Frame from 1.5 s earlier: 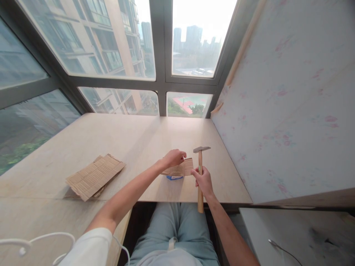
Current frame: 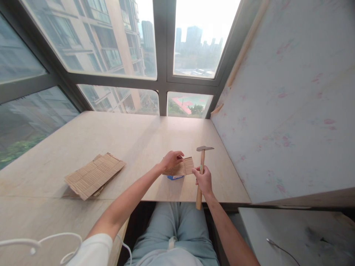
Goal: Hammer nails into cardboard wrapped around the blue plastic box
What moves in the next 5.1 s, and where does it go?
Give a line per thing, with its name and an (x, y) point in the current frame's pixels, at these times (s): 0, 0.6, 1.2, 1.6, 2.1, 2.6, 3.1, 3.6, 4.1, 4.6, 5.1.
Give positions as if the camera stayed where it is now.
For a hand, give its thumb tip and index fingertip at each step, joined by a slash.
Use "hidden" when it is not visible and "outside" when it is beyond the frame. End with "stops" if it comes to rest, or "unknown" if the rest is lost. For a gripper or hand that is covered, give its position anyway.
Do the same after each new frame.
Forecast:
wooden-handled hammer: (201, 172) (200, 175) (198, 176) (197, 176) (199, 176) (201, 177) (199, 177) (200, 170) (201, 167) (208, 168) (205, 167)
left hand: (183, 160)/(184, 158) (183, 161)/(185, 154) (182, 161)/(184, 153) (182, 161)/(184, 154) (182, 162)/(184, 152) (174, 163)/(175, 151) (164, 167)/(162, 161) (164, 166)/(163, 165) (164, 166)/(162, 165) (169, 165)/(167, 163) (167, 165)/(165, 163)
right hand: (193, 168)/(197, 170) (195, 168)/(196, 175) (191, 172)/(194, 178) (191, 172)/(195, 179) (193, 172)/(196, 179) (195, 171)/(198, 179) (192, 171)/(196, 178) (191, 165)/(196, 166) (193, 162)/(197, 164) (199, 163)/(204, 165) (197, 163)/(201, 164)

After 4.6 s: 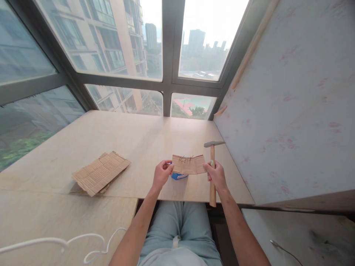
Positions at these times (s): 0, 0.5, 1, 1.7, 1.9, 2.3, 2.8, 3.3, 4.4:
wooden-handled hammer: (213, 168) (210, 167) (222, 175) (230, 188) (231, 187) (231, 188) (235, 197) (207, 169) (194, 163)
small plain cardboard piece: (188, 165) (186, 163) (200, 164) (220, 166) (222, 167) stops
bunch of metal nails: (185, 160) (183, 159) (198, 159) (223, 163) (226, 164) stops
left hand: (174, 164)/(172, 162) (173, 164)/(170, 162) (185, 158)/(183, 155) (211, 155)/(212, 153) (215, 155)/(216, 155) (217, 155)/(218, 155) (219, 152)/(218, 152) (175, 155)/(173, 153) (171, 211)/(172, 209)
right hand: (204, 163)/(208, 165) (202, 162)/(206, 164) (214, 168)/(219, 170) (225, 176)/(229, 181) (226, 175)/(231, 180) (226, 175)/(229, 181) (233, 191)/(229, 195) (205, 168)/(206, 170) (193, 163)/(195, 162)

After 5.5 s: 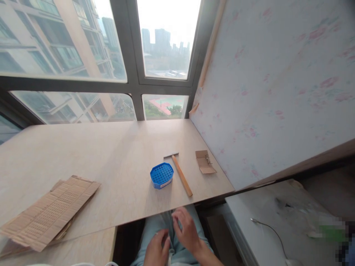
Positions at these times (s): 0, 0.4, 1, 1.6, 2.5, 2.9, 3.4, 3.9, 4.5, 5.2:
small plain cardboard piece: (205, 163) (205, 163) (205, 163) (205, 163) (204, 162) (203, 162) (204, 161) (135, 218) outside outside
bunch of metal nails: (208, 160) (208, 160) (208, 160) (208, 160) (207, 160) hidden hidden hidden hidden outside
left hand: (167, 237)/(171, 234) (165, 229)/(171, 228) (166, 228)/(170, 227) (166, 228)/(169, 226) (168, 239)/(170, 233) (167, 237)/(170, 233) (168, 240)/(171, 235) (130, 223)/(138, 198) outside outside
right hand: (177, 217)/(172, 217) (172, 228)/(169, 231) (171, 229)/(169, 231) (171, 232)/(168, 233) (203, 163)/(211, 158) (202, 158)/(207, 156) (206, 155)/(205, 156) (129, 206)/(131, 209) outside/(38, 265) outside

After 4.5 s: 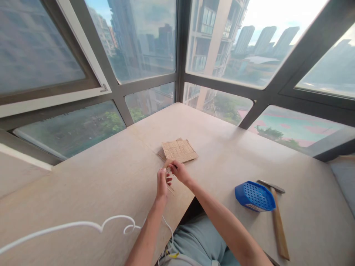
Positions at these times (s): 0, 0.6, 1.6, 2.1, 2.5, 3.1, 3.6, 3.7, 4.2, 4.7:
small plain cardboard piece: (168, 174) (154, 172) (149, 173) (148, 174) (147, 174) stops
blue plastic box: (255, 197) (255, 197) (255, 197) (255, 197) (255, 197) (255, 197) (255, 190) (258, 189) (254, 195) (245, 197)
left hand: (163, 169)/(166, 169) (147, 172)/(151, 171) (147, 177)/(149, 178) (146, 179)/(147, 179) unknown
right hand: (170, 165)/(171, 169) (161, 164)/(161, 166) (152, 168)/(152, 164) (161, 168)/(159, 170) (162, 168)/(161, 168) (243, 191)/(242, 185) (263, 199)/(264, 194) (270, 201)/(272, 196) (270, 213)/(278, 205) (261, 213)/(271, 205)

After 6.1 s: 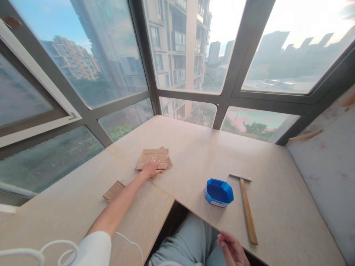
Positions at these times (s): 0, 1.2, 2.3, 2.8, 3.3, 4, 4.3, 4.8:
large cardboard sheet with square label: (153, 159) (182, 178) (212, 176) (192, 175) (190, 178) (188, 186) (189, 176) (184, 187)
large cardboard sheet with barcode label: hidden (174, 205) (166, 189) (156, 191) (146, 191) (151, 191) (167, 193) (177, 193)
left hand: (162, 169)/(160, 163) (163, 173)/(162, 166) (154, 180)/(152, 175) (144, 183)/(144, 181) (132, 186)/(134, 182) (136, 188)/(140, 184) (156, 191)/(155, 186) (168, 192)/(165, 190)
right hand: (224, 241)/(222, 234) (212, 185)/(212, 174) (226, 172)/(228, 171) (202, 180)/(205, 174) (201, 185)/(205, 177) (204, 186)/(205, 178) (201, 186)/(201, 180) (205, 189)/(201, 185)

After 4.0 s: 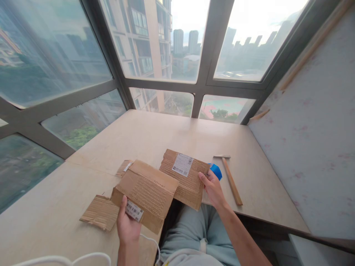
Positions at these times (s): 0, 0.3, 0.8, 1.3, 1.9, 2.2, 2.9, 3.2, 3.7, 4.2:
large cardboard sheet with square label: (185, 177) (184, 168) (181, 179) (180, 183) (188, 187) (189, 193) (179, 194) (168, 159) (156, 160) (154, 160)
large cardboard sheet with barcode label: (145, 194) (165, 191) (175, 187) (179, 186) (188, 190) (189, 194) (179, 195) (168, 159) (156, 160) (154, 160)
small cardboard piece with white label: (125, 168) (125, 168) (125, 168) (125, 168) (125, 168) (125, 168) (125, 168) (125, 168) (128, 171) (106, 207)
left hand: (127, 197)/(130, 191) (151, 192)/(148, 187) (165, 190)/(160, 188) (158, 191)/(153, 183) (170, 197)/(166, 194) (172, 194)/(171, 189) (161, 192)/(161, 191) (132, 183)/(130, 184) (134, 168)/(130, 171) (116, 206)/(112, 201)
right hand: (200, 173)/(198, 166) (198, 174)/(195, 168) (202, 176)/(197, 173) (205, 178)/(199, 174) (208, 177)/(204, 175) (206, 179)/(203, 177) (191, 181)/(188, 176) (178, 156)/(178, 153) (165, 160)/(165, 159) (127, 201)/(131, 193)

